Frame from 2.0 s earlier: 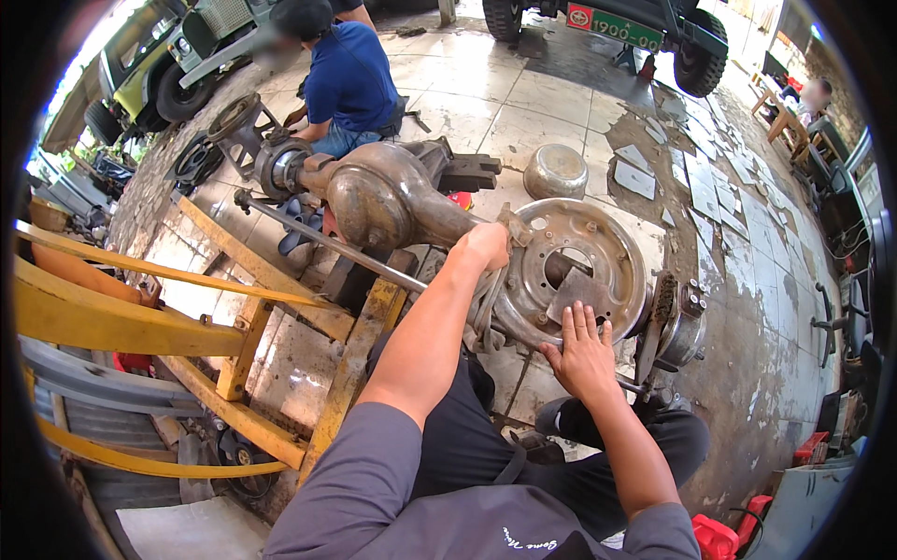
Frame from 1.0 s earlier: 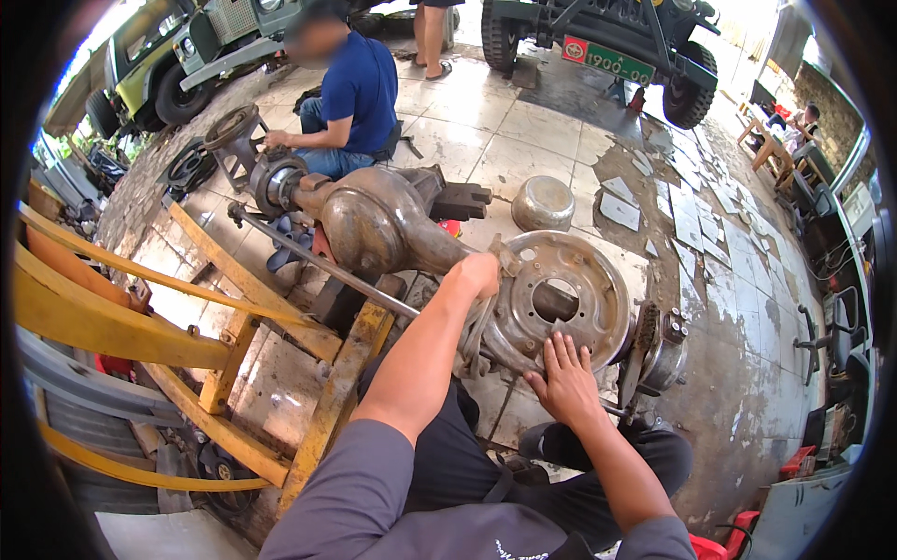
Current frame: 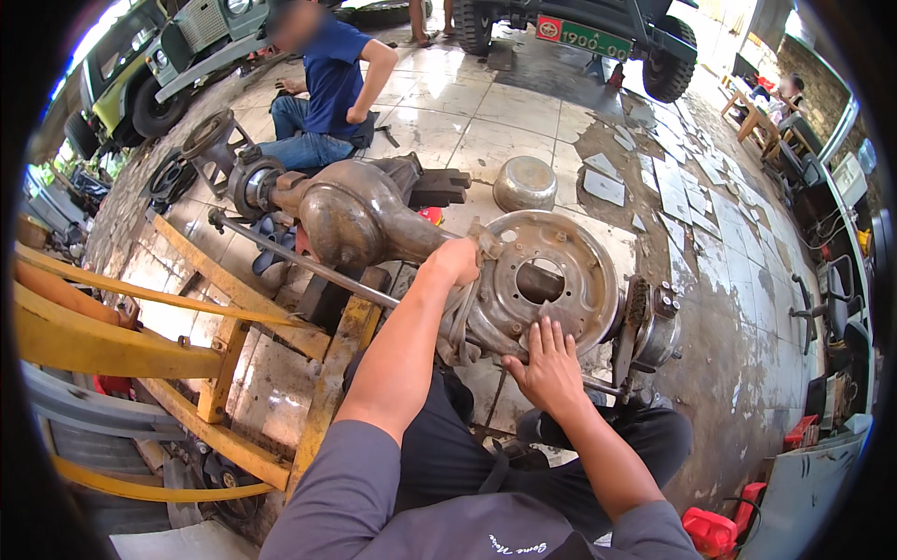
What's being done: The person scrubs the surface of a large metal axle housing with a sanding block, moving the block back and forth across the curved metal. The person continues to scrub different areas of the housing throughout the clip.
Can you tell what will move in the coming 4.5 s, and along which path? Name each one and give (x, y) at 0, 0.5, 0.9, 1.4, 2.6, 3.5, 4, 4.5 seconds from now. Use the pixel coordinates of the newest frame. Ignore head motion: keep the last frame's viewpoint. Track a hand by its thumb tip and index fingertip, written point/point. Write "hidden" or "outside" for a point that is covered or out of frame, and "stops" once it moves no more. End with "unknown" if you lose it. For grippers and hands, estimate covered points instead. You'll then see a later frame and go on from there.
square brown sandpaper pad: (549, 329) (547, 316) (547, 316) hidden (553, 315) (552, 331) (554, 310) (551, 326)

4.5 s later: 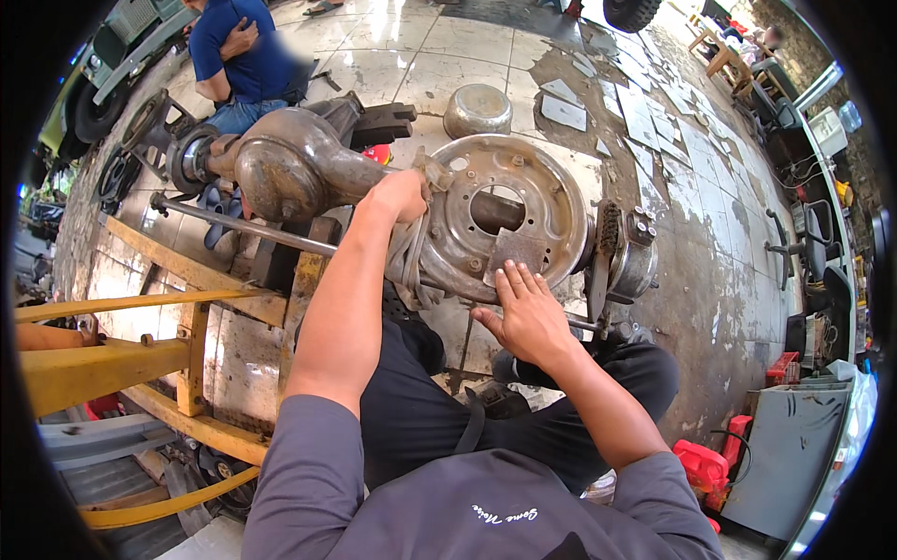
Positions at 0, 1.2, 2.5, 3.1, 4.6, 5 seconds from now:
square brown sandpaper pad: (514, 259) (522, 282) (516, 228) (542, 233) (552, 226) (550, 237)
right hand: (476, 306)/(504, 265) (505, 318)/(515, 290) (483, 258)/(506, 227) (504, 262)/(537, 228) (504, 262)/(544, 225) (504, 276)/(540, 236)

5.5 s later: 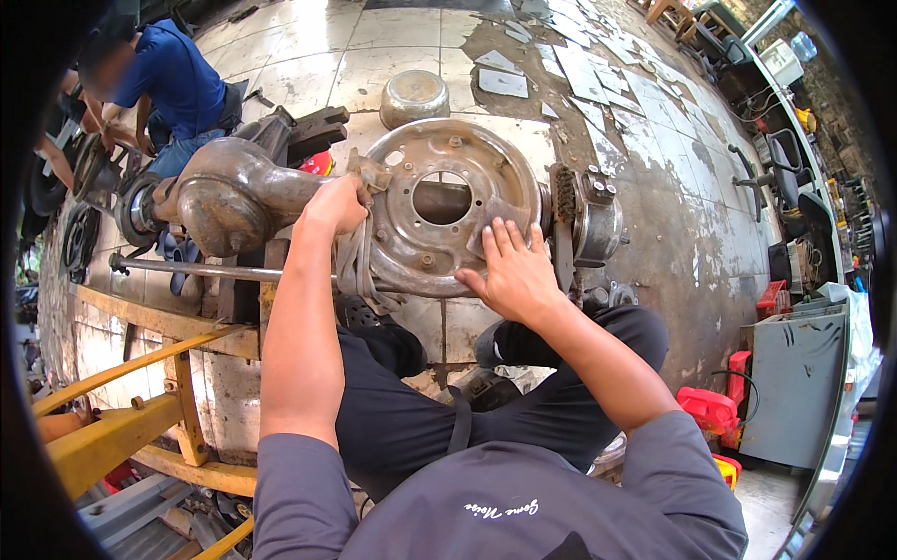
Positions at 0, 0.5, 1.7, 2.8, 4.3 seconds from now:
square brown sandpaper pad: (499, 227) (502, 211) (497, 225) (501, 205) hidden
right hand: (462, 274)/(493, 226) (460, 260)/(489, 213) (464, 272)/(491, 225) (463, 250)/(497, 205) unknown

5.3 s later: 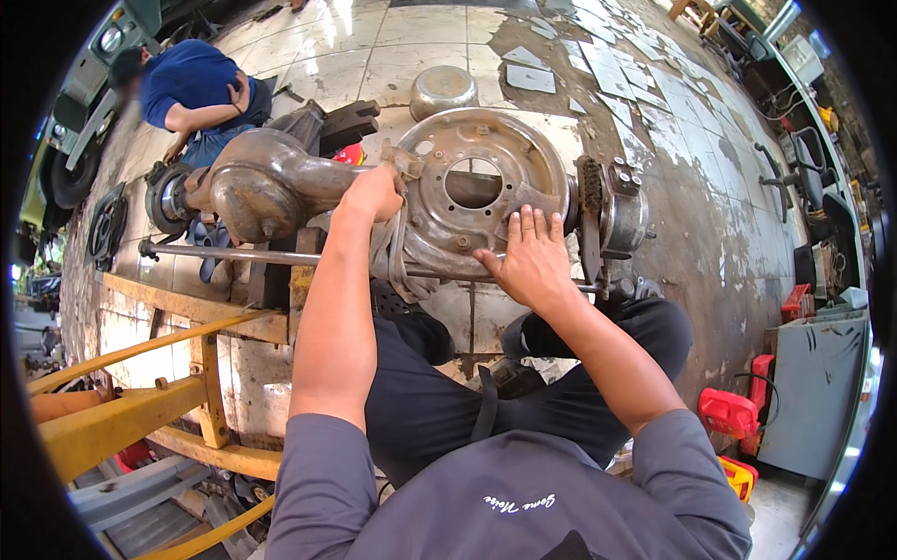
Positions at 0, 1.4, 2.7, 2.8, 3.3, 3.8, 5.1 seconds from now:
square brown sandpaper pad: (531, 214) (499, 190) (513, 175) (487, 198) (506, 182) (521, 180) (492, 216)
right hand: (481, 250)/(519, 212) (462, 237)/(487, 196) (475, 221)/(498, 181) (460, 255)/(478, 208) (470, 230)/(496, 187) (483, 222)/(510, 180) (472, 266)/(482, 225)

